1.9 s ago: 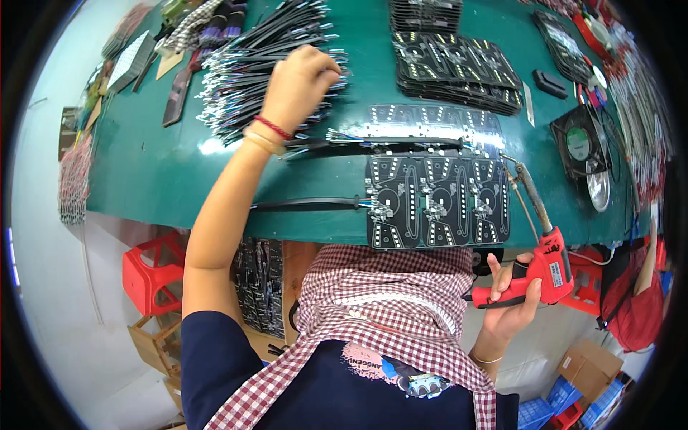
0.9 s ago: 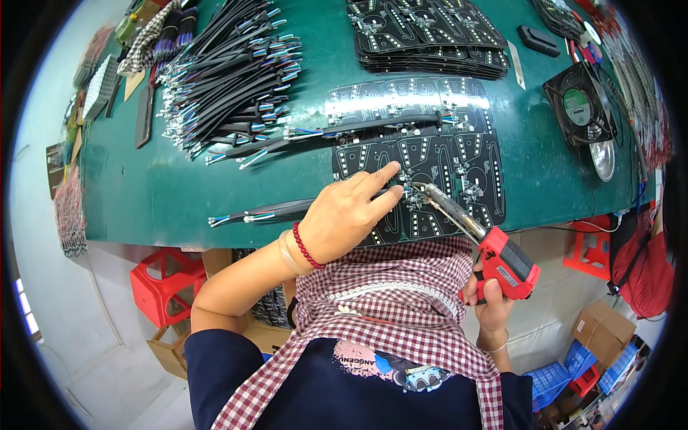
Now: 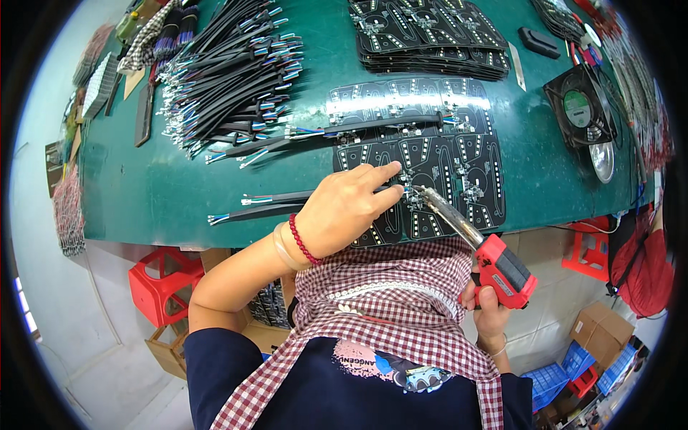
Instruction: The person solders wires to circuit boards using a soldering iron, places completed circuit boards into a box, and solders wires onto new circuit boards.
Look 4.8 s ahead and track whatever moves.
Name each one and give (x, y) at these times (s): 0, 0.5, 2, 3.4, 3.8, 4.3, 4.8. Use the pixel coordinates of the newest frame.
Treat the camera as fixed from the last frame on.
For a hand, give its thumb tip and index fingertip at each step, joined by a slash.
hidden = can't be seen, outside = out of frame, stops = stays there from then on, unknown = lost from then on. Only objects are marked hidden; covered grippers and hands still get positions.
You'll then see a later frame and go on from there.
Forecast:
red soldering gun: (495, 261) (488, 264) (488, 269) (497, 264) (526, 258) (535, 251) (546, 255)
black sleeved cable: (312, 197) (312, 189) (318, 177) (321, 197) (322, 198) (320, 206) (319, 213)
left hand: (380, 202)/(399, 190) (375, 203)/(395, 192) (374, 202)/(396, 197) (384, 211)/(397, 198) (384, 213)/(397, 198) (364, 184)/(355, 160) (279, 92)/(275, 84)
right hand: (482, 289)/(475, 272) (474, 290)/(465, 283) (472, 297)/(465, 286) (487, 289)/(474, 289) (518, 282)/(503, 261) (528, 274)/(510, 254) (538, 274)/(521, 254)

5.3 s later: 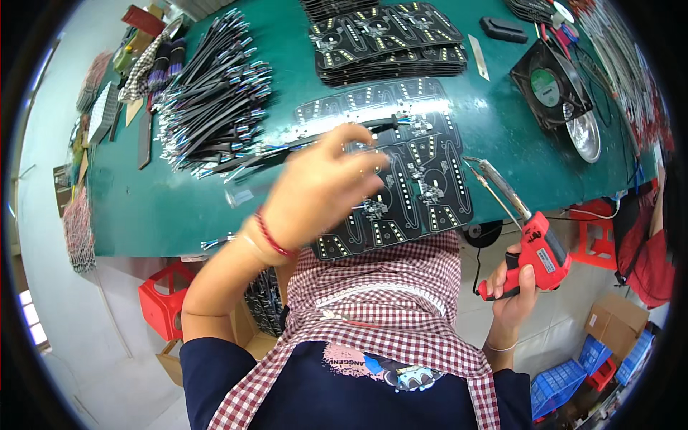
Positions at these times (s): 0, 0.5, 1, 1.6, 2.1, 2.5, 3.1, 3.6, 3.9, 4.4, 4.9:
red soldering gun: (540, 246) (509, 248) (502, 249) (508, 252) (503, 253) (511, 250) (510, 250) (511, 247) (517, 245) (519, 235) (520, 231)
black sleeved cable: (301, 172) (335, 204) (334, 203) (331, 196) (330, 193) (330, 195) (332, 203) stops
left hand: (359, 178)/(372, 165) (388, 204)/(405, 187) (392, 206)/(405, 190) (386, 203)/(407, 189) (387, 203)/(406, 191) (387, 204)/(406, 190) (385, 209)/(406, 192) (392, 208)/(397, 200) stops
right hand: (530, 266)/(513, 247) (500, 272)/(488, 255) (492, 272)/(484, 263) (500, 276)/(491, 259) (493, 277)/(485, 267) (504, 275)/(493, 260) (498, 276)/(490, 266) (503, 272)/(495, 259) (505, 272)/(497, 256) (513, 259)/(503, 251) (519, 253)/(506, 252)

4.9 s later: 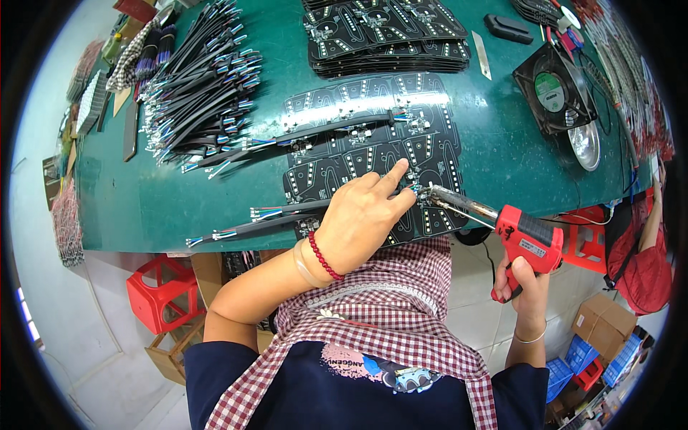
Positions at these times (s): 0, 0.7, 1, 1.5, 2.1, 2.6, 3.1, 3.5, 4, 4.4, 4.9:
red soldering gun: (519, 234) (550, 235) (569, 237) (570, 237) (588, 225) (596, 267) (599, 215) (600, 237) (604, 231) (603, 224) (598, 165)
black circuit board panel with cables: (376, 193) (377, 194) (379, 196) (373, 133) (395, 139) (389, 139) (184, 331) (292, 299) (278, 286) hidden hidden
black circuit board panel with cables: (371, 114) (371, 114) (371, 114) (379, 103) (388, 91) (380, 136) (187, 334) (294, 301) hidden hidden hidden
left hand: (389, 208)/(401, 196) (368, 257)/(388, 166) (369, 251)/(404, 166) (363, 131)/(325, 91) (376, 127)/(352, 80) (376, 112)/(354, 85) (192, 334)/(186, 333) (277, 298)/(281, 294) (285, 287)/(264, 288) (280, 289)/(266, 299) (106, 232)/(98, 218)
right hand: (517, 256)/(504, 254) (547, 255)/(524, 243) (565, 256)/(540, 241) (569, 255)/(548, 239) (585, 235)/(553, 244) (595, 274)/(568, 270) (599, 220)/(569, 219) (600, 242)/(573, 235) (589, 243)/(573, 197) (593, 242)/(567, 206) (594, 179)/(565, 151)

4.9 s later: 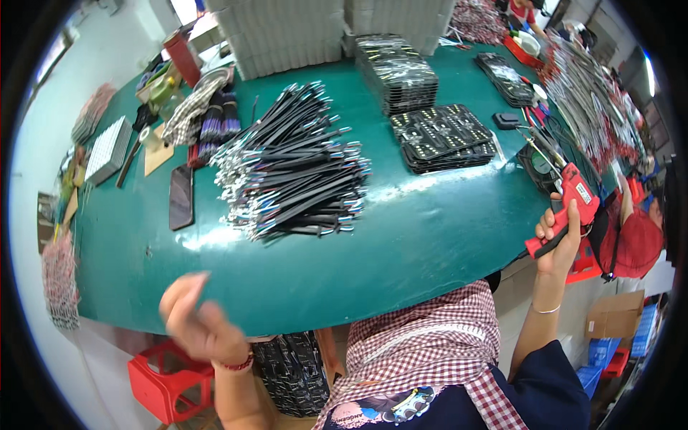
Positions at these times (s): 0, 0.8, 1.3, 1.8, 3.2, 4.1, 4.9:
red soldering gun: (575, 193) (577, 220) (585, 237) (584, 230) (585, 243) (573, 238) (565, 225)
black circuit board panel: (441, 131) (436, 128) (471, 196) (442, 193) stops
black circuit board panel: hidden hidden (449, 134) (449, 134) (473, 248) (453, 241) (461, 244)
left hand: (200, 303)/(194, 284) (443, 156)/(433, 132) (459, 223)/(463, 195) (457, 148)/(461, 160) (468, 207)/(463, 205) (463, 275)/(474, 227) (305, 153)/(287, 129)
right hand: (575, 201)/(557, 194) (576, 229)/(561, 223) (583, 246)/(570, 237) (582, 240)/(568, 231) (583, 252)/(570, 243) (572, 248)/(556, 241) (565, 235)/(548, 228)

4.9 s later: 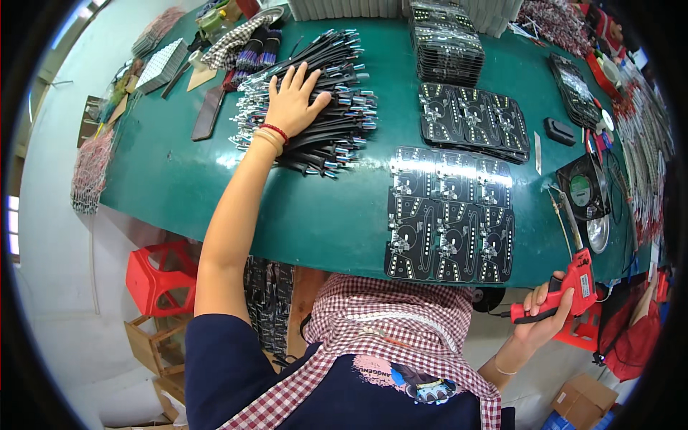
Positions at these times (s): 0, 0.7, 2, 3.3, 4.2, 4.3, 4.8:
red soldering gun: (579, 278) (583, 290) (585, 281) (492, 245) (474, 246) (486, 246) (476, 249)
pile of black cables: (306, 105) (305, 123) stops
left hand: (328, 97)/(317, 70) (317, 126)/(319, 109) (255, 56)/(255, 31) (374, 191)/(393, 182) stops
right hand: (574, 290)/(560, 271) (576, 300)/(564, 282) (579, 292)/(565, 273) (485, 262)/(471, 258) (462, 264)/(457, 264) (470, 264)/(464, 259) (463, 268)/(456, 266)

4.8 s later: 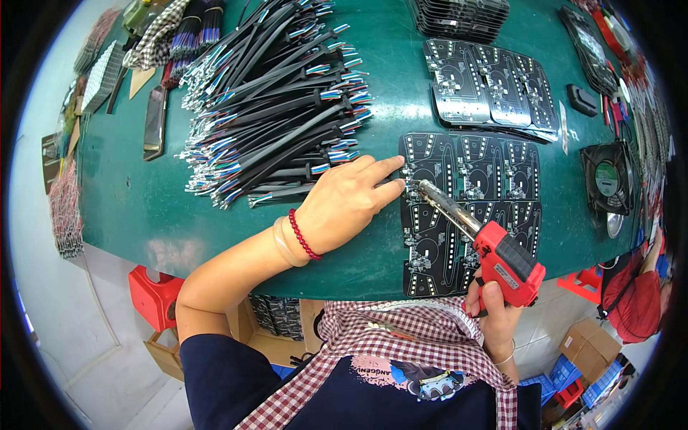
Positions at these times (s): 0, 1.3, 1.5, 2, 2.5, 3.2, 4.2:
red soldering gun: (500, 255) (503, 258) (500, 258) (517, 257) (511, 248) (514, 243) (552, 240)
right hand: (488, 283)/(477, 269) (492, 284)/(480, 270) (485, 284)/(474, 276) (504, 284)/(489, 267) (502, 276)/(490, 266) (504, 270)/(491, 259) (549, 261)/(525, 248)

